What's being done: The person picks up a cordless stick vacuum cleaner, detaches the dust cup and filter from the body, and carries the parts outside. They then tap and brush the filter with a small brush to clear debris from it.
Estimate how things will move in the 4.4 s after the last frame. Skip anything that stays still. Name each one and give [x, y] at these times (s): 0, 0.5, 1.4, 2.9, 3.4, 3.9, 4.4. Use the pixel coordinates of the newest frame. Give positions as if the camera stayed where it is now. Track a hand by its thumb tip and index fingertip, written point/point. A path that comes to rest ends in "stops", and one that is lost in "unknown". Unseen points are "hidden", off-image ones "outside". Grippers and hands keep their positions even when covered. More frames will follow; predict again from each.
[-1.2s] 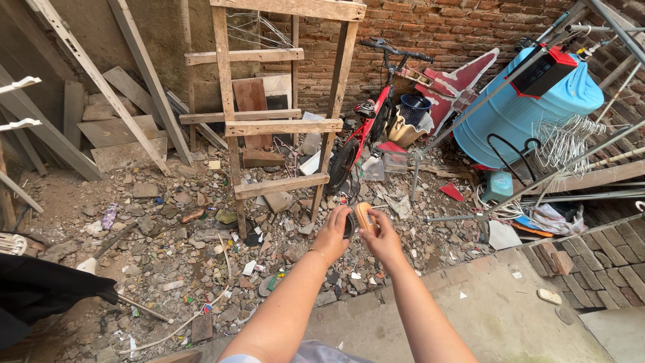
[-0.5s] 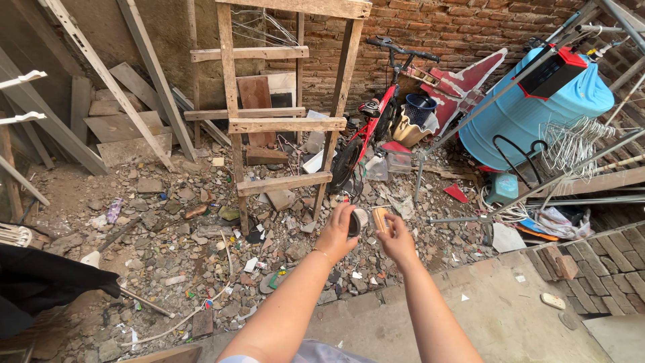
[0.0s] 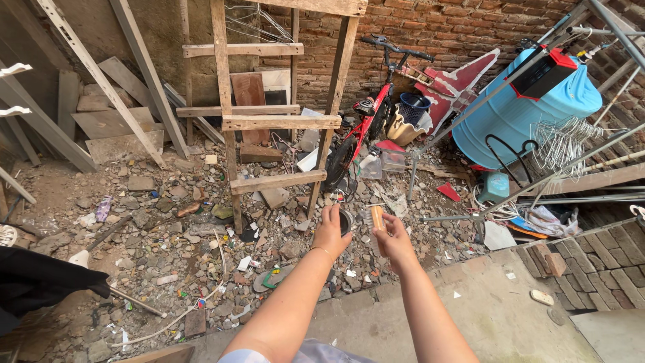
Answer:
small wooden brush: [377, 218] [384, 221] [370, 218] [368, 210] [362, 213] [378, 215] [367, 214]
left hand: [350, 235]/[337, 204] [349, 223]/[329, 208] [343, 210]/[337, 223] [358, 210]/[326, 202] [356, 223]/[332, 196] [353, 233]/[340, 202] [349, 239]/[345, 203]
right hand: [375, 229]/[382, 215] [382, 232]/[391, 211] [366, 232]/[375, 211] [363, 220]/[374, 202] [358, 226]/[366, 205] [371, 226]/[379, 205] [362, 229]/[370, 208]

